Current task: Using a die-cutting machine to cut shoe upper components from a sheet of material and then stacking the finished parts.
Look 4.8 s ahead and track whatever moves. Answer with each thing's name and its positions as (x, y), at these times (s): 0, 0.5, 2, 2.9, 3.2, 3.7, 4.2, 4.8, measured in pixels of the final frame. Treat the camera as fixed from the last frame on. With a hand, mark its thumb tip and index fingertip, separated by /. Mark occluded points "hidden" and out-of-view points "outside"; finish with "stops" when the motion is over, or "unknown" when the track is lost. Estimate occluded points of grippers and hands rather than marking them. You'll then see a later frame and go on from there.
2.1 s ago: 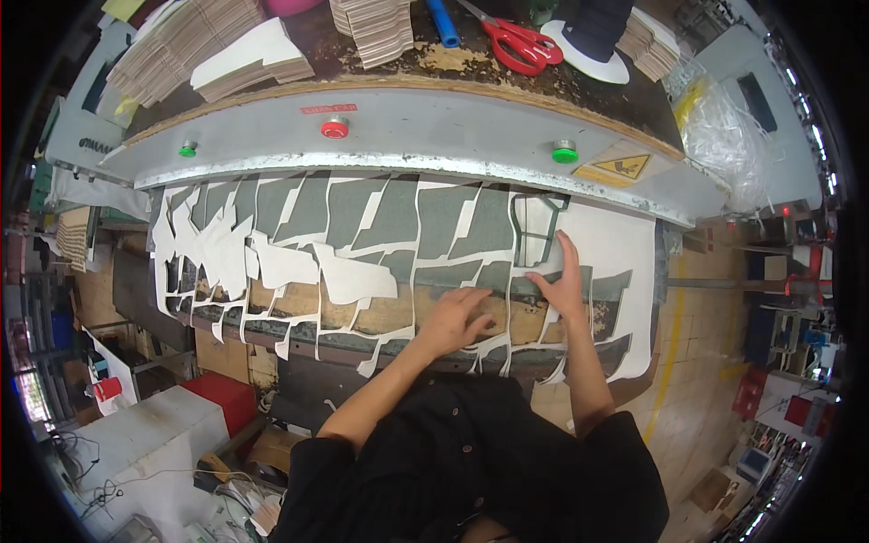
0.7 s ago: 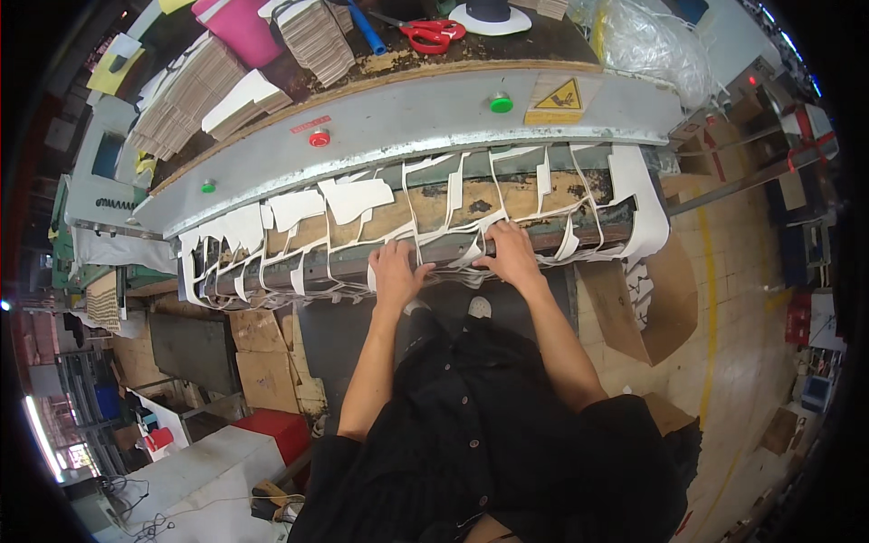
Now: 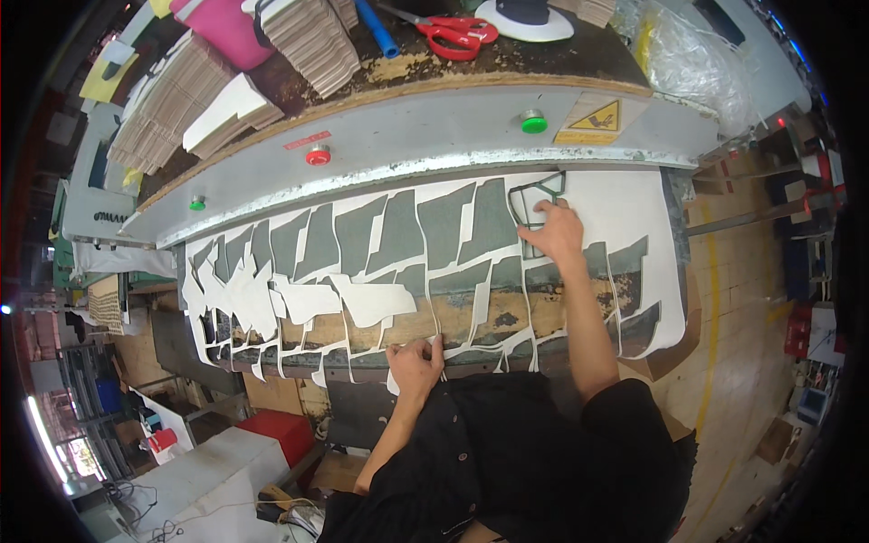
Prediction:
green metal cutting die: (538, 210) (552, 237) (585, 216) (573, 220) (574, 219) (573, 220) (573, 221) (583, 209)
large white sheet with cutouts: (426, 271) (418, 289) (486, 266) stops
worn sliding cutting board: (432, 318) (421, 329) (482, 316) stops
left hand: (438, 338)/(429, 355) (420, 336)/(413, 347) (554, 262)/(542, 236) (548, 290)/(536, 265) stops
right hand: (522, 230)/(539, 212) (558, 241)/(562, 235) (588, 245)/(594, 241) stops

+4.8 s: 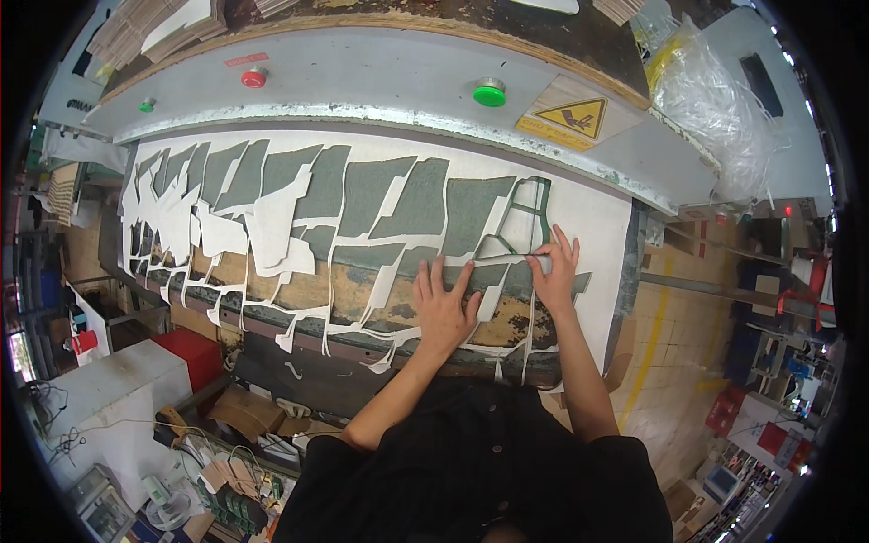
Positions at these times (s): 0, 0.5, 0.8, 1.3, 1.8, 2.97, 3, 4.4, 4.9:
green metal cutting die: (531, 213) (544, 203) (544, 203) hidden hidden (586, 308) (582, 312) (576, 236) (575, 235)
large white sheet with cutouts: (405, 242) (404, 233) (393, 206) (410, 170) (401, 189) (386, 259) stops
worn sliding cutting board: (387, 296) (385, 283) (374, 254) (418, 213) (409, 218) (376, 315) stops
white cut shoe piece: hidden hidden hidden hidden hidden (548, 316) (544, 320) (477, 266) (477, 266)
left hand: (476, 294)/(470, 262) (459, 279)/(457, 251) (470, 164)/(458, 174) (449, 244)/(432, 249) (456, 294)/(441, 270) (483, 311)/(470, 278) (485, 309)/(473, 280) (543, 333)/(544, 284) (539, 335)/(542, 288)

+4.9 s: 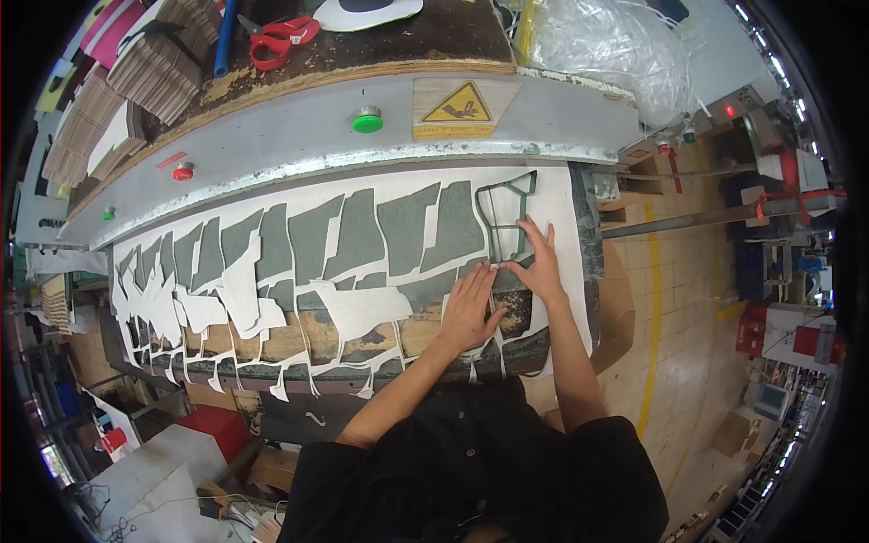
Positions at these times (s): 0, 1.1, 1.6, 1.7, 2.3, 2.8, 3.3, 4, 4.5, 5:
green metal cutting die: (506, 214) (516, 186) hidden hidden hidden (503, 182) (581, 244) (478, 277) (456, 292) (464, 290)
large white sheet with cutouts: (342, 277) (336, 220) (340, 188) (338, 186) (333, 188) (342, 242) (335, 260) stops
worn sliding cutting board: (342, 333) (340, 278) (362, 247) (361, 250) (357, 250) (342, 298) (252, 314) stops
stack of white cut pieces: hidden hidden hidden hidden hidden hidden hidden hidden (364, 286) (415, 329)
white cut shoe piece: hidden hidden hidden hidden hidden hidden (558, 242) (353, 290) (361, 285) hidden
left hand: (503, 311)/(492, 268) (406, 160)/(397, 174) (447, 293)/(432, 281) (452, 314)/(441, 293) (443, 310)/(433, 289) (442, 326)/(428, 333) (449, 330)/(441, 331) (332, 306)/(351, 313) (351, 291)/(327, 291) (318, 277)/(302, 254)
right hand: (502, 264)/(518, 221) (492, 313)/(507, 301) (496, 306)/(514, 282) (495, 307)/(512, 283) (490, 302)/(510, 282) (488, 210)/(503, 189) (560, 267)/(563, 235) (490, 332)/(488, 313) (465, 319)/(460, 302) (424, 372)/(373, 304)

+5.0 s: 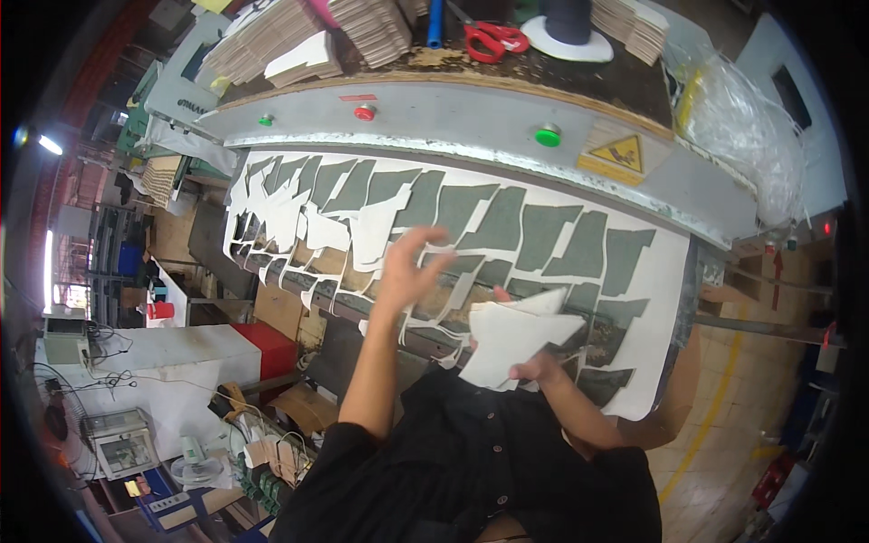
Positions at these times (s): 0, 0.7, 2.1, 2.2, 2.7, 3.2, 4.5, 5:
stack of white cut pieces: (516, 337) (412, 322) (360, 318) (365, 310) (421, 306) (424, 315) (398, 373) (397, 356)
loose bunch of white cut pieces: (276, 210) (276, 210) (276, 210) (276, 210) (228, 226) (219, 224) (224, 200) (223, 192)
white cut shoe piece: (376, 227) (343, 244) hidden hidden hidden hidden hidden hidden
small pile of white cut pieces: (326, 231) (326, 231) (288, 230) (283, 227) hidden hidden hidden hidden
left hand: (449, 258)/(443, 233) (379, 260)/(368, 249) (345, 238)/(314, 223) (338, 231)/(316, 218) (307, 220)/(298, 200) (296, 218)/(287, 205) (284, 197)/(281, 179) (263, 203)/(255, 198)
right hand: (507, 376)/(488, 301) (418, 326)/(429, 299) (361, 336)/(380, 283) (355, 327)/(378, 283) (408, 310)/(431, 290) (415, 312)/(434, 296) (374, 400)/(393, 370) (375, 390)/(386, 364)

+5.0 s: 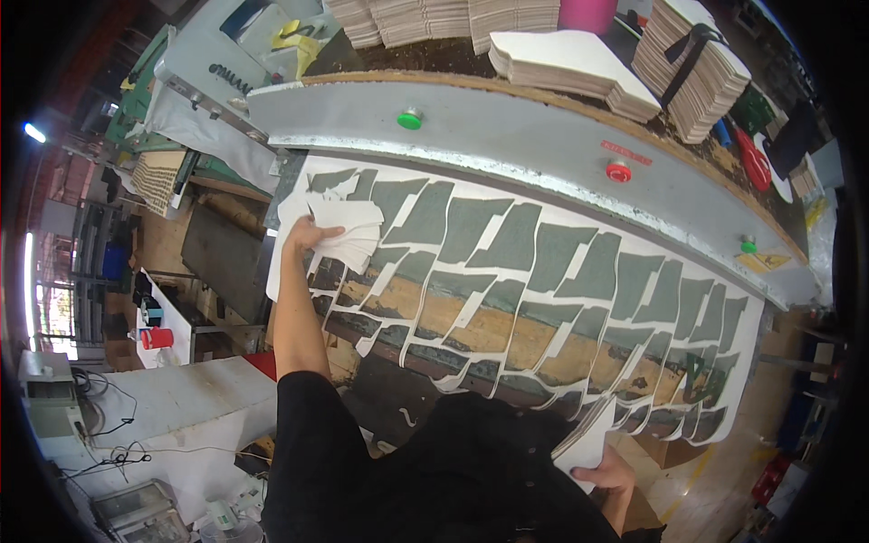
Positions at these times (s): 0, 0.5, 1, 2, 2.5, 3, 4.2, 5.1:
stack of white cut pieces: (587, 437) (530, 426) (425, 426) (439, 413) (453, 372) (497, 363) (496, 334) (485, 330)
loose bunch of white cut pieces: (348, 228) (346, 218) (327, 212) (305, 216) (456, 348) hidden hidden hidden
left hand: (341, 230)/(320, 219) (339, 216)/(334, 198) (328, 211)/(331, 191) (303, 228)/(295, 204) (443, 391)/(469, 330) (458, 420)/(479, 342) (494, 377)/(492, 302) (452, 327)/(446, 266)
right hand: (571, 475)/(568, 445) (512, 470)/(506, 439) (388, 453)/(411, 428) (422, 428)/(436, 411) (441, 424)/(457, 354) (448, 411)/(488, 353) (475, 370)/(530, 311) (467, 379)/(539, 318)

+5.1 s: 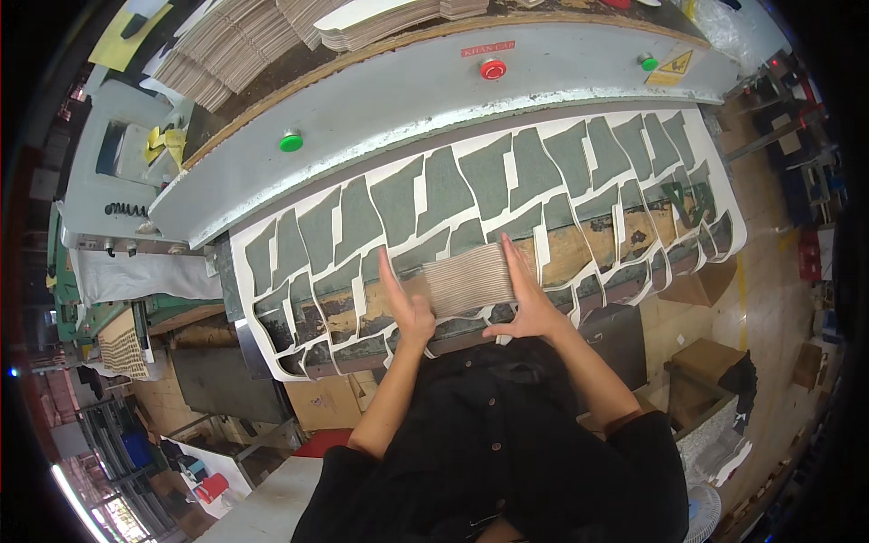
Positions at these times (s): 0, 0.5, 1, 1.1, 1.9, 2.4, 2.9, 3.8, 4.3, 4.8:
stack of white cut pieces: (467, 280) (467, 281) (480, 274) (491, 274) (479, 286) (469, 291) (471, 290) outside outside outside
left hand: (435, 295)/(396, 249) (416, 297)/(410, 254) (496, 315)/(437, 244) (500, 315)/(460, 237) (497, 317)/(453, 256) (480, 326)/(426, 263) (481, 322)/(427, 261) (324, 45)/(291, 14) (385, 32)/(307, 4) (380, 27)/(309, 4)
right hand: (482, 335)/(507, 237) (476, 332)/(503, 236) (493, 320)/(505, 240) (498, 307)/(511, 236) (470, 344)/(493, 243) (476, 341)/(496, 245) (480, 342)/(495, 244) outside (438, 11)/outside outside

